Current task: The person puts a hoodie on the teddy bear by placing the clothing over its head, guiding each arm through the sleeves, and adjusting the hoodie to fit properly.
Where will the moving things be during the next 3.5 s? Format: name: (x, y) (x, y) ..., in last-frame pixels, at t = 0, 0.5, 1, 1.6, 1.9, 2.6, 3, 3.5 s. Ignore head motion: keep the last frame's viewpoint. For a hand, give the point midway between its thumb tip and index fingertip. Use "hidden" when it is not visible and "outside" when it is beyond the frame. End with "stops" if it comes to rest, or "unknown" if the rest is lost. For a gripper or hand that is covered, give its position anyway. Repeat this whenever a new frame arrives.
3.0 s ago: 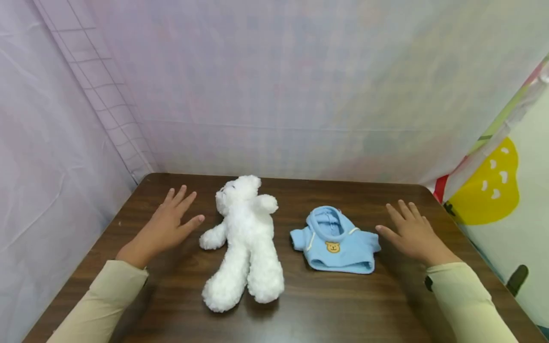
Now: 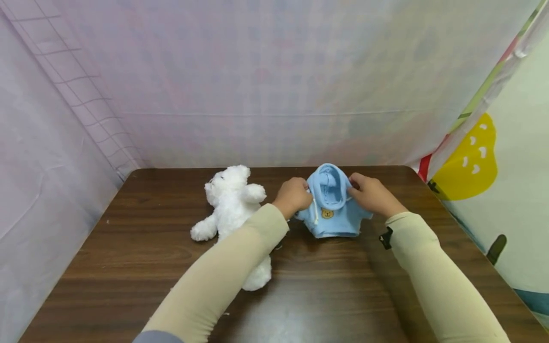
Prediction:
light blue toy hoodie: (330, 204) (328, 195) (321, 195) (312, 193) (300, 189) (262, 187) (237, 189) (221, 191)
left hand: (311, 195) (311, 185) (305, 179) (298, 179) (284, 177) (243, 178) (218, 180) (201, 186)
right hand: (353, 187) (354, 179) (348, 180) (342, 178) (332, 172) (295, 167) (268, 166) (251, 163)

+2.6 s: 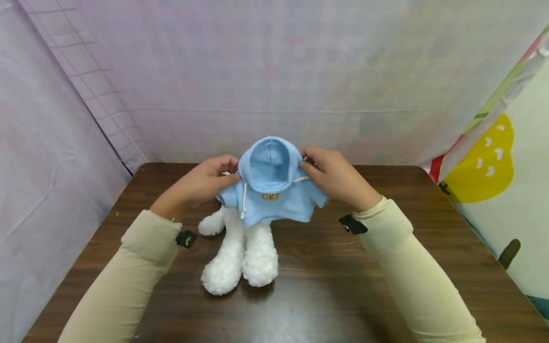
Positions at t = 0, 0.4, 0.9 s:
light blue toy hoodie: (271, 185) (246, 187) (229, 188)
left hand: (252, 176) (227, 177) (210, 182)
right hand: (305, 165) (278, 164) (260, 161)

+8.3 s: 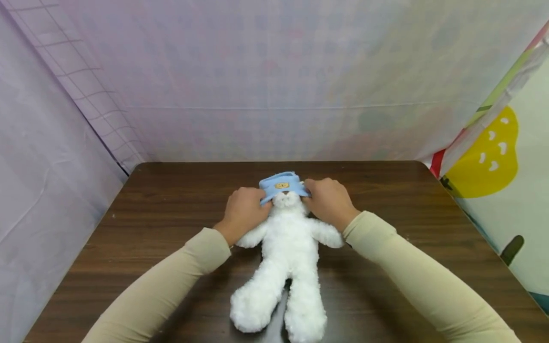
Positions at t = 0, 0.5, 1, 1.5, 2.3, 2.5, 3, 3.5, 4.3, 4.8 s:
light blue toy hoodie: (282, 185) (280, 193) (280, 188) (282, 186) (280, 194) (280, 199) (280, 197) (286, 203) (287, 213) (286, 217)
left hand: (272, 204) (273, 218) (271, 213) (280, 205) (278, 217) (278, 222) (286, 226) (288, 231) stops
right hand: (313, 197) (309, 212) (310, 207) (308, 206) (300, 221) (304, 225) (297, 218) (307, 230) stops

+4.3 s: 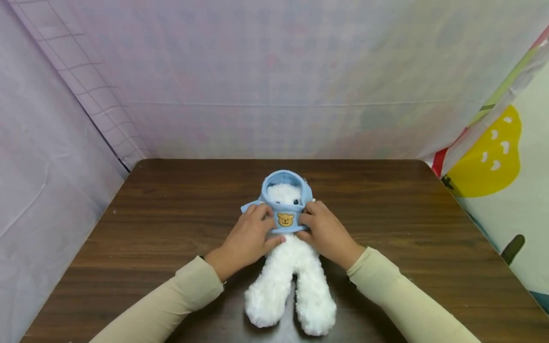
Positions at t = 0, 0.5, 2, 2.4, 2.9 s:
white plush teddy bear: (290, 245) (289, 245) (290, 239) (304, 233) (315, 240)
light blue toy hoodie: (287, 211) (286, 215) (285, 198) (288, 182) (289, 187)
left hand: (288, 234) (288, 231) (291, 223) (297, 212) (294, 212)
right hand: (305, 229) (306, 227) (313, 218) (317, 199) (303, 207)

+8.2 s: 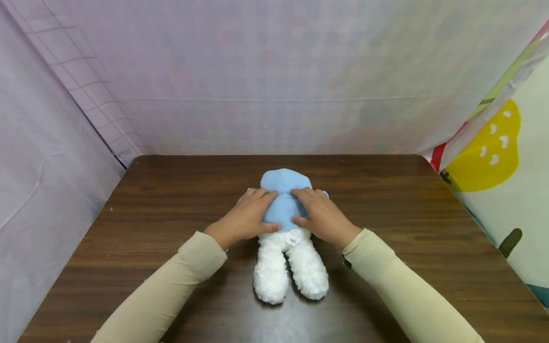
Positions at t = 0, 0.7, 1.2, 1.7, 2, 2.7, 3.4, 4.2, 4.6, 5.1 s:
left hand: (287, 208) (286, 215) (287, 215) (284, 218) (283, 220) (284, 221) (276, 219) (269, 222) (273, 232) (290, 220)
right hand: (298, 204) (302, 215) (301, 213) (304, 215) (305, 217) (299, 209) (305, 213) (314, 221) (313, 229) (328, 222)

